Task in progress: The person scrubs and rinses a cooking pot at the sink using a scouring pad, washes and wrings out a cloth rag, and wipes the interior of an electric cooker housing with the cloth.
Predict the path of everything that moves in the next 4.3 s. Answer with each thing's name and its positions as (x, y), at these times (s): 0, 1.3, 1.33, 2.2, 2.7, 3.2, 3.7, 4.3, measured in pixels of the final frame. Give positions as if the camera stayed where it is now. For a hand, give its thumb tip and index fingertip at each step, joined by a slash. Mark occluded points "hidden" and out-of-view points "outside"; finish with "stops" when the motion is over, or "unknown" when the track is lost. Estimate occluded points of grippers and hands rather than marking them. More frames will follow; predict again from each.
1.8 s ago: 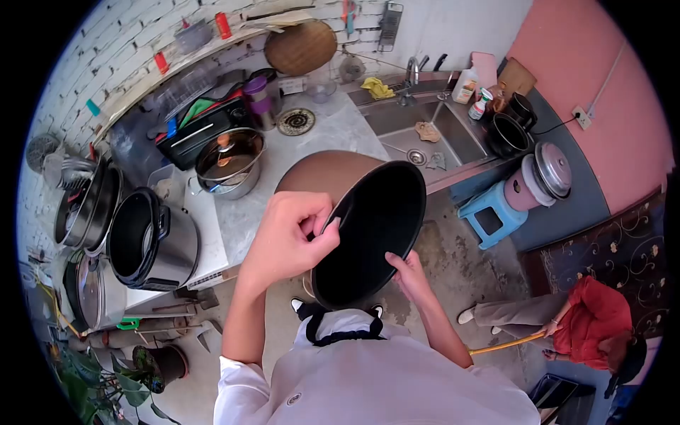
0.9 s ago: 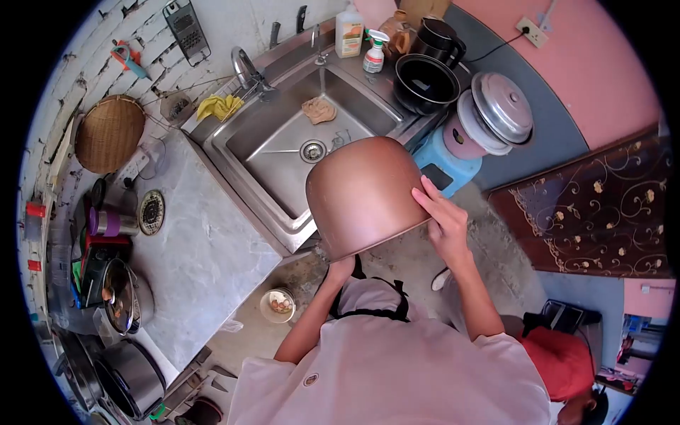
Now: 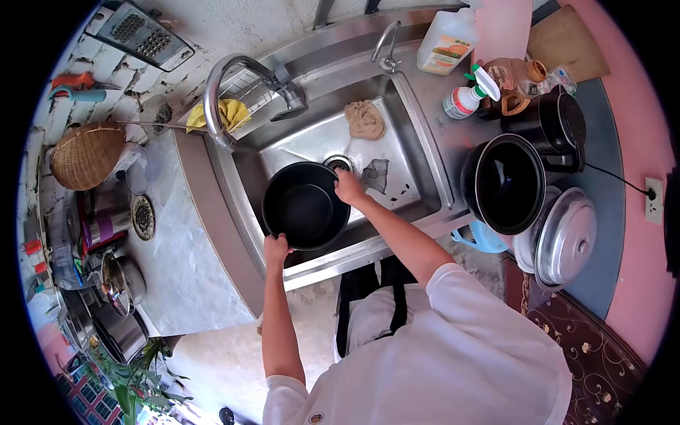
copper-colored inner pot with black interior: (306, 206) (307, 171) stops
left hand: (281, 234)/(286, 242) (302, 258)/(300, 257) (302, 258)/(300, 258) (301, 256)/(299, 258) (302, 257)/(300, 258) (299, 256)/(298, 257) (300, 257)/(299, 258) (312, 248)/(312, 248)
right hand: (335, 181)/(336, 173) (286, 188)/(294, 183) (284, 185)/(293, 180) (293, 193)/(299, 189) (323, 186)/(320, 171) (320, 176)/(327, 173) (311, 183)/(317, 182) (285, 240)/(278, 233)

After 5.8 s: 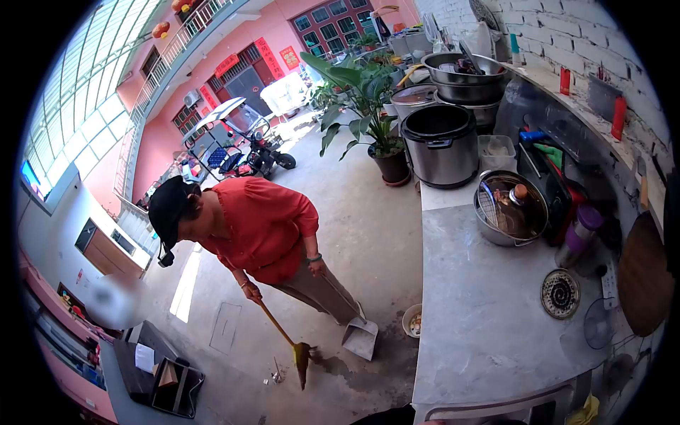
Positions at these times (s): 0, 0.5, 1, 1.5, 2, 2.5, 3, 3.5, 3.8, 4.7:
left hand: outside outside outside outside outside outside outside outside/(488, 420) outside outside
right hand: (454, 376)/(458, 371) outside outside outside outside outside outside outside outside outside

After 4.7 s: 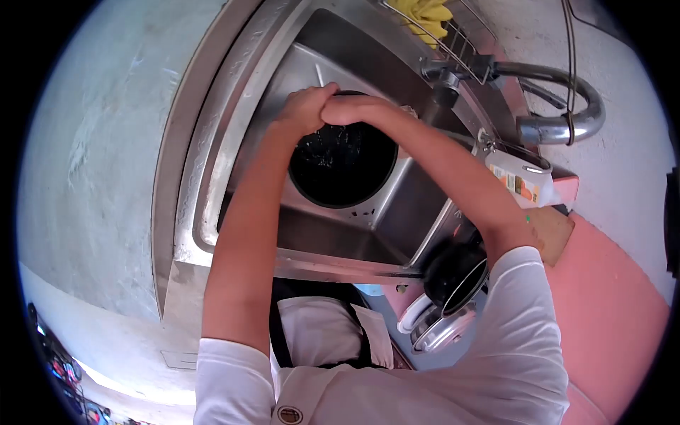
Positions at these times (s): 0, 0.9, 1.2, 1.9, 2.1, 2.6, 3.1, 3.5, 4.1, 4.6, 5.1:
copper-colored inner pot with black interior: (342, 150) (372, 163) (372, 171) (343, 180) (339, 171) (336, 171) (430, 203) (341, 159) (316, 138) stops
gray scouring pad: (371, 181) (371, 181) (371, 181) (371, 181) (371, 181) (371, 181) (371, 181) (371, 181) (378, 176) (413, 194) (388, 186)
left hand: (323, 110)/(334, 95) (396, 238)/(440, 209) (398, 277)/(437, 253) (293, 195)/(310, 146) (294, 185)/(306, 138) (388, 179)/(380, 128) (453, 219)/(479, 189) (298, 151)/(316, 123) (265, 140)/(261, 115) (297, 226)/(293, 198) (242, 343)/(241, 329)
right hand: (319, 115)/(322, 118) (361, 169)/(354, 153) (351, 150)/(346, 130) (379, 174)/(377, 158) (379, 175)/(382, 151) (349, 172)/(353, 155) (456, 213)/(468, 189) (370, 170)/(377, 160) (379, 176)/(379, 177) (431, 188)/(419, 185) (389, 184)/(381, 179)

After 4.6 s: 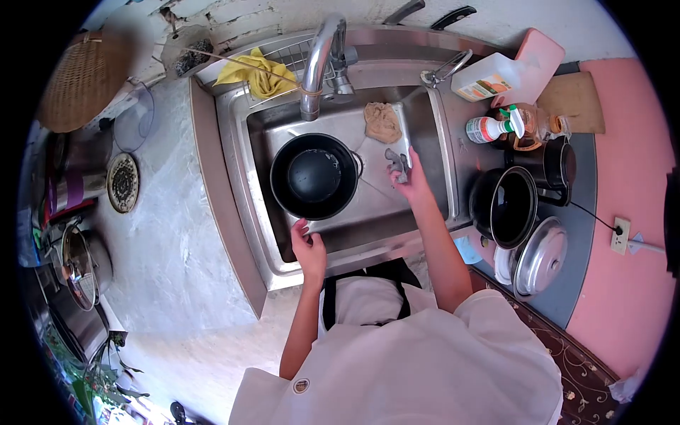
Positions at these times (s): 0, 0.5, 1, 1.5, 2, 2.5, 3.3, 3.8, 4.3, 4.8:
gray scouring pad: (397, 165) (386, 184) (395, 158) (406, 167) (416, 178) (416, 187) hidden hidden (407, 184) (402, 210)
left hand: (314, 234)/(304, 220) (311, 320)/(308, 311) (393, 327)/(396, 325) (355, 325)/(356, 320) (361, 320)/(362, 316) (361, 318)/(362, 314) (338, 314)/(342, 312) (305, 319)/(305, 315) (322, 279)/(321, 265) (357, 225)/(351, 210)
right hand: (405, 151)/(395, 156) (385, 169)/(377, 169) (395, 130)/(397, 139) (402, 140)/(405, 145) (408, 155)/(409, 160) (401, 159)/(414, 170) (416, 153)/(422, 162) (424, 178)/(418, 169) (401, 179)/(401, 166) (392, 199)/(394, 183)

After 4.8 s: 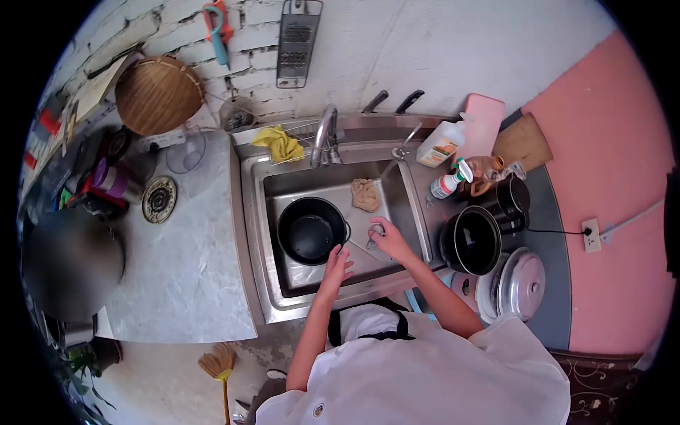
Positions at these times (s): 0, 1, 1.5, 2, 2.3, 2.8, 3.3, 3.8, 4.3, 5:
gray scouring pad: (376, 233) (449, 119) (455, 118) (454, 118) (452, 117) (445, 131) (355, 216) (303, 231) (305, 227) (318, 235)
left hand: (344, 249)/(340, 247) (445, 110)/(444, 112) (450, 110)/(451, 110) (449, 109)/(451, 110) (446, 109)/(449, 110) (439, 123)/(442, 121) (323, 254)/(316, 253) (305, 289)/(303, 288) (304, 292)/(302, 292) unknown
right hand: (370, 233)/(372, 222) (477, 129)/(471, 113) (472, 128)/(471, 113) (476, 127)/(471, 114) (476, 127)/(471, 113) (454, 132)/(451, 119) (357, 223)/(358, 217) (300, 232)/(302, 228) (307, 227)/(307, 219) (318, 238)/(316, 233)

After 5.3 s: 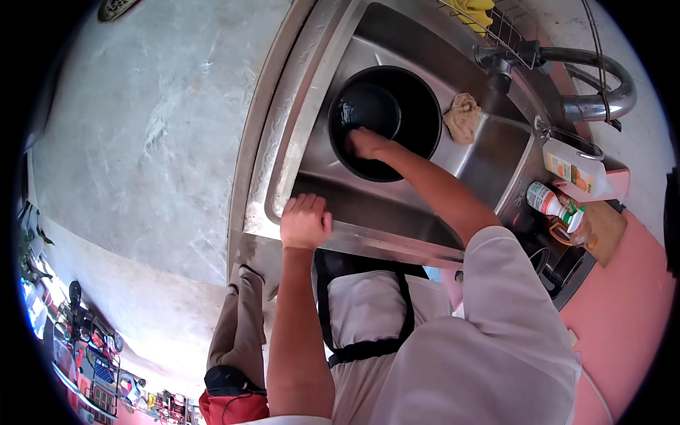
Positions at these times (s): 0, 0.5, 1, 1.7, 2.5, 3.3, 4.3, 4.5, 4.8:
copper-colored inner pot with black interior: (385, 124) (385, 124) (385, 124) (385, 124) (385, 124) (398, 129) (423, 155) stops
gray scouring pad: (352, 141) (390, 125) (397, 100) (396, 118) (384, 152) (388, 156) (392, 134) (432, 146) (412, 175)
left hand: (323, 212)/(321, 212) (322, 211)/(321, 211) (322, 212)/(320, 212) (321, 210)/(321, 212) (324, 210)/(320, 210) (321, 209)/(321, 210) (322, 208)/(321, 209) (352, 201)/(344, 185) (388, 146)/(389, 121)
right hand: (360, 143)/(355, 134) (381, 135)/(379, 127) (381, 117)/(381, 108) (391, 130)/(394, 119) (385, 154)/(382, 147) (381, 145)/(380, 144) (389, 148)/(386, 141) (407, 155)/(412, 144) (417, 178)/(413, 163)

